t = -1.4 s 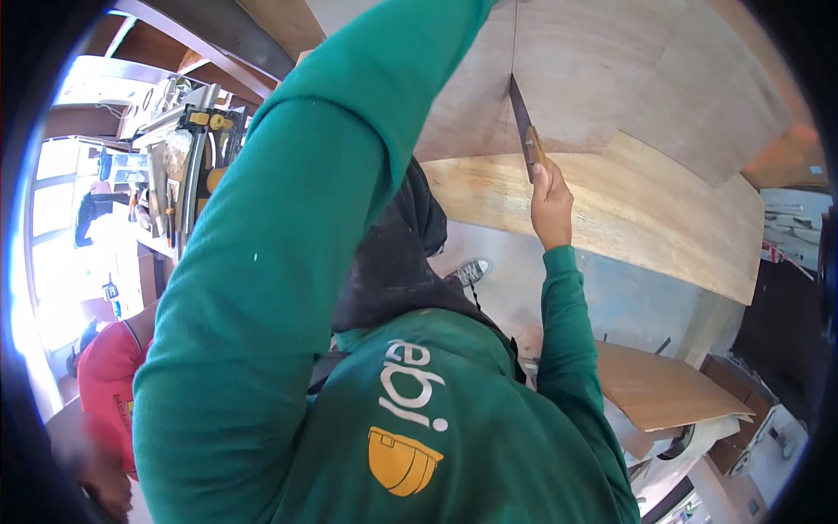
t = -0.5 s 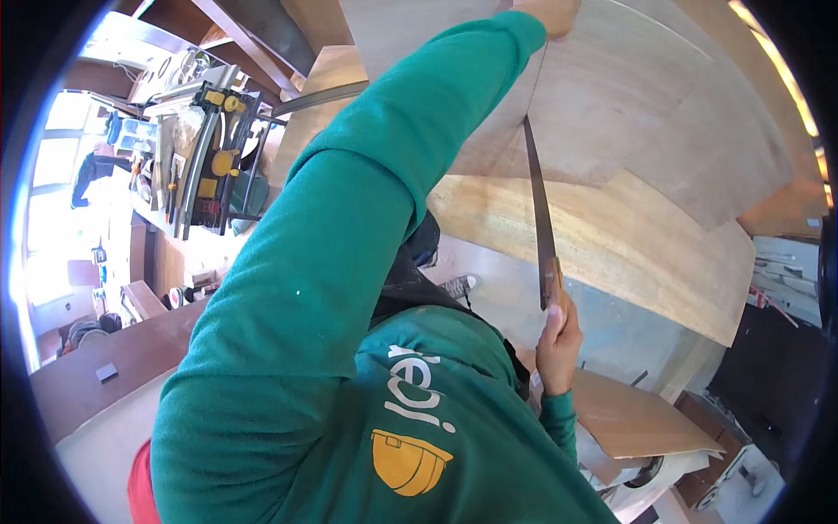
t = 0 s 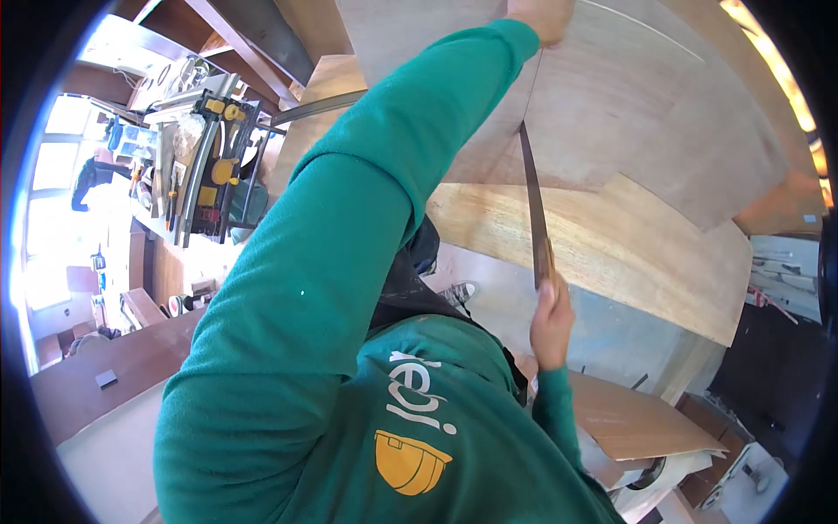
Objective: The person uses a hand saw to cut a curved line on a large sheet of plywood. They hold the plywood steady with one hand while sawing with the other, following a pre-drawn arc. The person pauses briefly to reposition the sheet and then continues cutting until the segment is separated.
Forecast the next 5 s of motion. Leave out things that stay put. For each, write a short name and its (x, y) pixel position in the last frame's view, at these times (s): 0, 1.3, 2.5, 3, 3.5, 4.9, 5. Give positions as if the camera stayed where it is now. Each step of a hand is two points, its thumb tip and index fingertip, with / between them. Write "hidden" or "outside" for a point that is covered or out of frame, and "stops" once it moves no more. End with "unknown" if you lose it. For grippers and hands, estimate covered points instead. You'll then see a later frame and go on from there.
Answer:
hand saw with wooden handle: (538, 220) (533, 213) (535, 206) (533, 158) (533, 167) (533, 180) (535, 217)
left hand: (555, 10)/outside (558, 16)/outside (567, 18)/outside (569, 10)/outside (572, 14)/outside (568, 14)/outside (566, 17)/outside
right hand: (549, 284)/(552, 270) (538, 277)/(547, 264) (540, 265)/(545, 253) (535, 193)/(539, 188) (533, 207)/(540, 200) (538, 211)/(542, 207) (543, 280)/(548, 266)

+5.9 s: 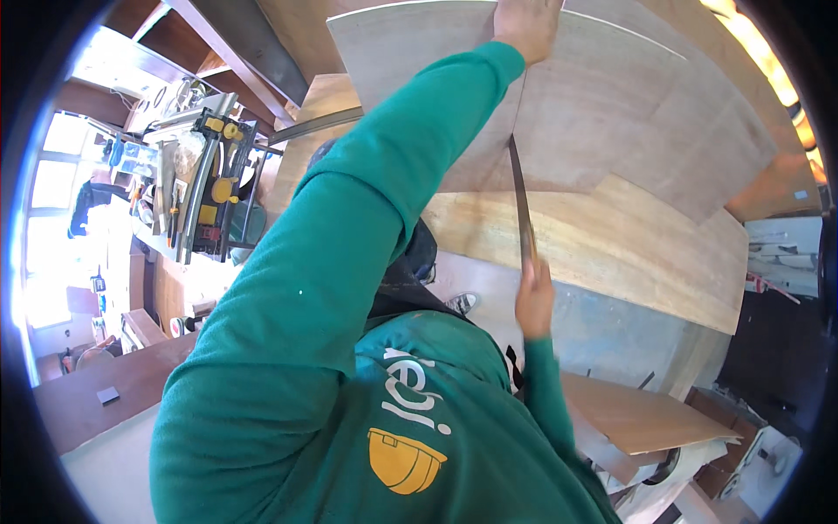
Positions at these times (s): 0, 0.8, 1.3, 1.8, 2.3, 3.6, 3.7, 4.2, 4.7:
hand saw with wooden handle: (524, 212) (527, 171) (528, 195) (533, 237) (537, 253) (531, 247) (525, 209) (534, 251) (530, 249)
left hand: (543, 19)/outside (556, 28)/(562, 1) (554, 28)/(554, 4) (550, 25)/(553, 2) (546, 29)/(553, 4) (545, 25)/outside stops
right hand: (527, 265)/(535, 256) (531, 202)/(535, 200) (530, 232)/(535, 229) (539, 297)/(544, 288) (547, 326)/(550, 317) (540, 321)/(544, 311) (529, 251)/(533, 249) (543, 326)/(549, 315) (538, 327)/(543, 316)

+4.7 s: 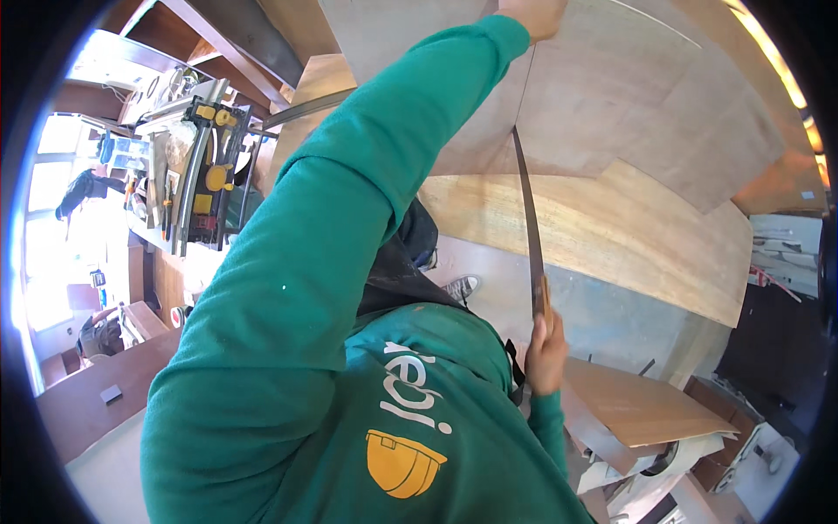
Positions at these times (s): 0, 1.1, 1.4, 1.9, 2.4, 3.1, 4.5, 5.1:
hand saw with wooden handle: (534, 236) (526, 186) (535, 228) (533, 241) (527, 202) (533, 246) (527, 192) (526, 190)
right hand: (541, 317)/(547, 305) (529, 227)/(534, 228) (539, 295)/(542, 287) (537, 316)/(541, 309) (532, 254)/(535, 252) (538, 327)/(542, 316) (529, 228)/(533, 233) (526, 227)/(530, 232)

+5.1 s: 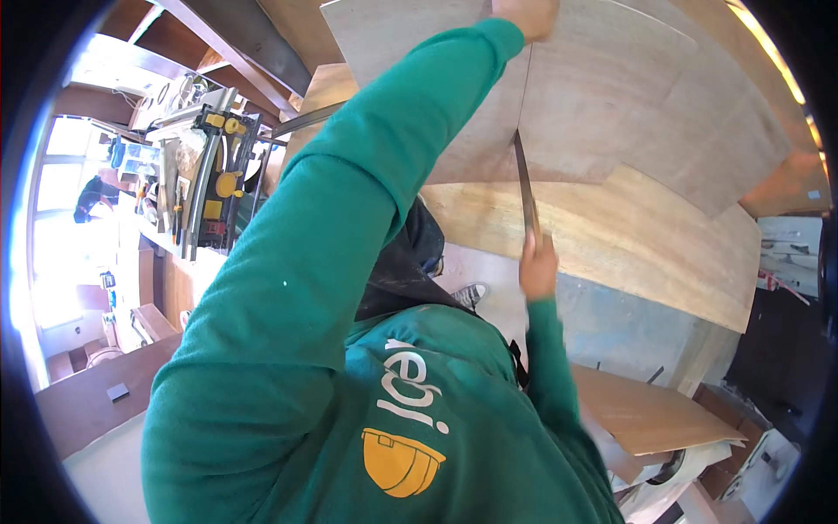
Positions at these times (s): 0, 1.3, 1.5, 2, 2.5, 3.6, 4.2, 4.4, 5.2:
hand saw with wooden handle: (528, 196) (524, 166) (528, 211) (527, 189) (525, 170) (529, 207) (529, 213) (528, 172) (532, 244)
left hand: (541, 4)/outside (552, 3)/outside (539, 4)/outside (547, 6)/outside (547, 7)/outside (550, 7)/outside (548, 4)/outside (558, 5)/outside (547, 6)/outside
right hand: (528, 234)/(533, 238) (527, 195)/(532, 202) (537, 263)/(540, 263) (530, 227)/(535, 233) (528, 197)/(534, 208) (535, 252)/(539, 255) (535, 259)/(539, 263) (532, 208)/(537, 217) (540, 317)/(541, 315)

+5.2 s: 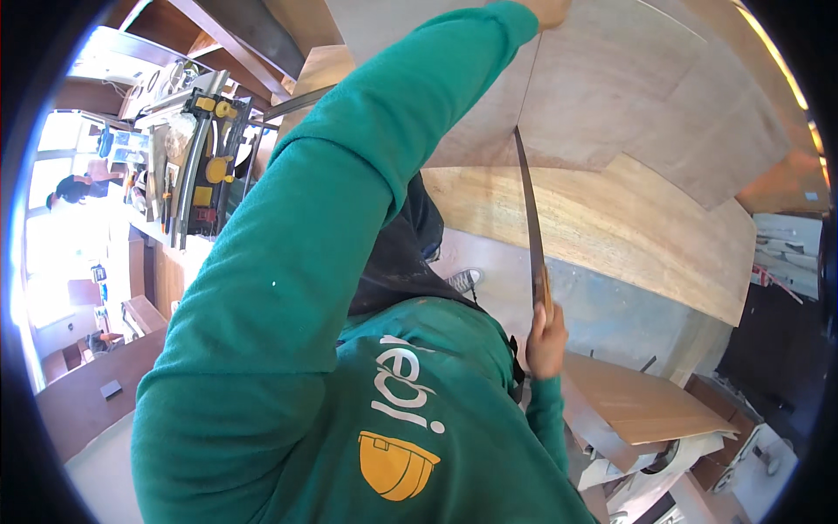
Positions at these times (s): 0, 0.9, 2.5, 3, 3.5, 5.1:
hand saw with wooden handle: (534, 231) (526, 155) (533, 242) (527, 201) (524, 171) (523, 231)
right hand: (541, 305)/(542, 303) (529, 189)/(533, 200) (534, 304)/(540, 299) (526, 246)/(533, 250) (519, 196)/(527, 201) (517, 295)/(527, 290)

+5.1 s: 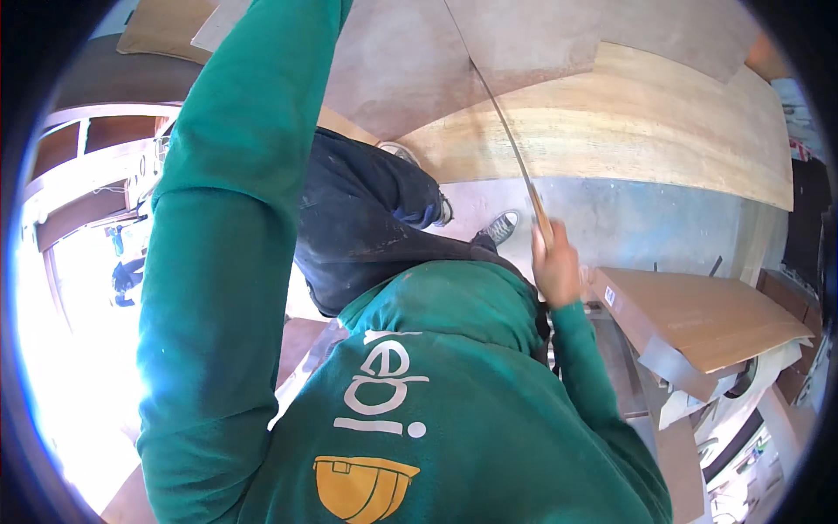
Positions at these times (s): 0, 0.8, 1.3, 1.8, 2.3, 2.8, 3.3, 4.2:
hand saw with wooden handle: (519, 160) (498, 96) (513, 148) (519, 175) (525, 172) (507, 128) (486, 92) (522, 162)
right hand: (534, 230)/(545, 221) (508, 136)/(520, 139) (525, 209)/(537, 204) (539, 249)/(548, 245) (545, 245)/(554, 240) (524, 181)/(536, 181) (504, 127)/(518, 133) (542, 230)/(550, 226)

